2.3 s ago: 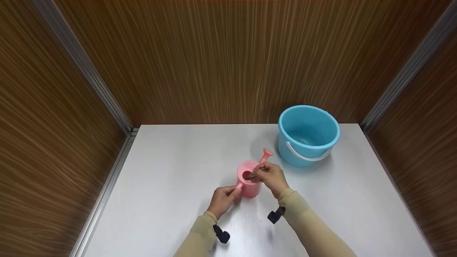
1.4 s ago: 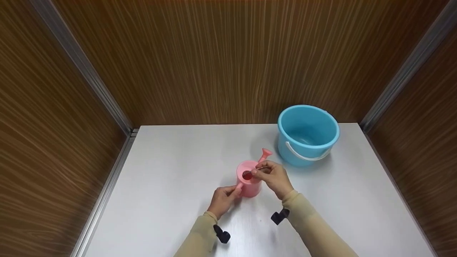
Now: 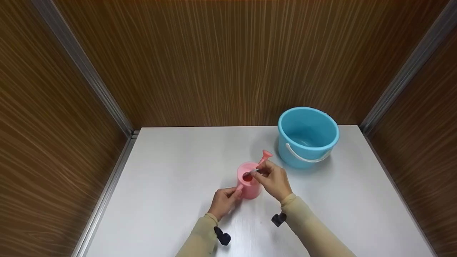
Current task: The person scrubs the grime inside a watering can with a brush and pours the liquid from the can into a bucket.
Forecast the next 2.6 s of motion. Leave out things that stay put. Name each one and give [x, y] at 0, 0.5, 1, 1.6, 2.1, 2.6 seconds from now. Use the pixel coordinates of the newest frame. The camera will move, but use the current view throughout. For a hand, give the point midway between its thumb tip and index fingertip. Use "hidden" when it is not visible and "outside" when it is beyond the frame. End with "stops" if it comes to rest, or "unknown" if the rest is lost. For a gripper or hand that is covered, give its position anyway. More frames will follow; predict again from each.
right hand: [258, 170] [261, 167] [259, 167] [260, 164] [265, 157] [263, 161]

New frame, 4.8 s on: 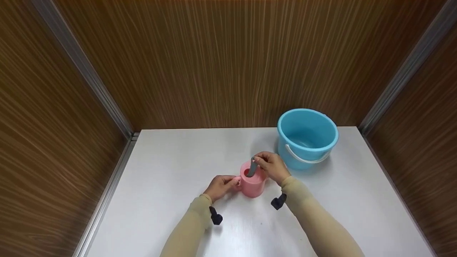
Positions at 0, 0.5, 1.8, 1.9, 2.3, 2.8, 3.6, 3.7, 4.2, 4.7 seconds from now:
right hand: [257, 157] [255, 159] [249, 159] [249, 160] [248, 163] [246, 158] [243, 162] [243, 163] [248, 163] [247, 159]

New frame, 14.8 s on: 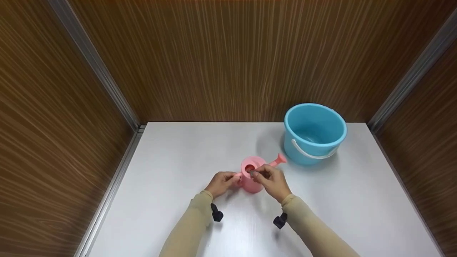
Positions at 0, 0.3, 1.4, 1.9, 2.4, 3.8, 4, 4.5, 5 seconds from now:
left hand: [245, 176] [244, 176] [244, 176] [246, 177] [254, 183] stops
right hand: [257, 172] [259, 171] [253, 167] [255, 166] [262, 162] [264, 161] [261, 162] [259, 163] [264, 163]

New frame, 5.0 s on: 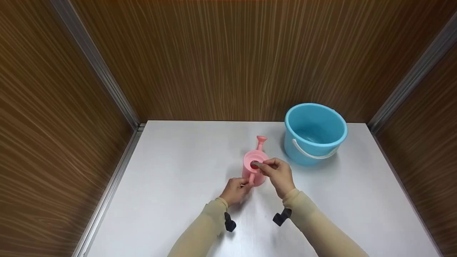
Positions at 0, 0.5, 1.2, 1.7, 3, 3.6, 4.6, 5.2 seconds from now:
right hand: [265, 163] [260, 164] [261, 164] [263, 166] [257, 164] [258, 162] [258, 169] [261, 170]

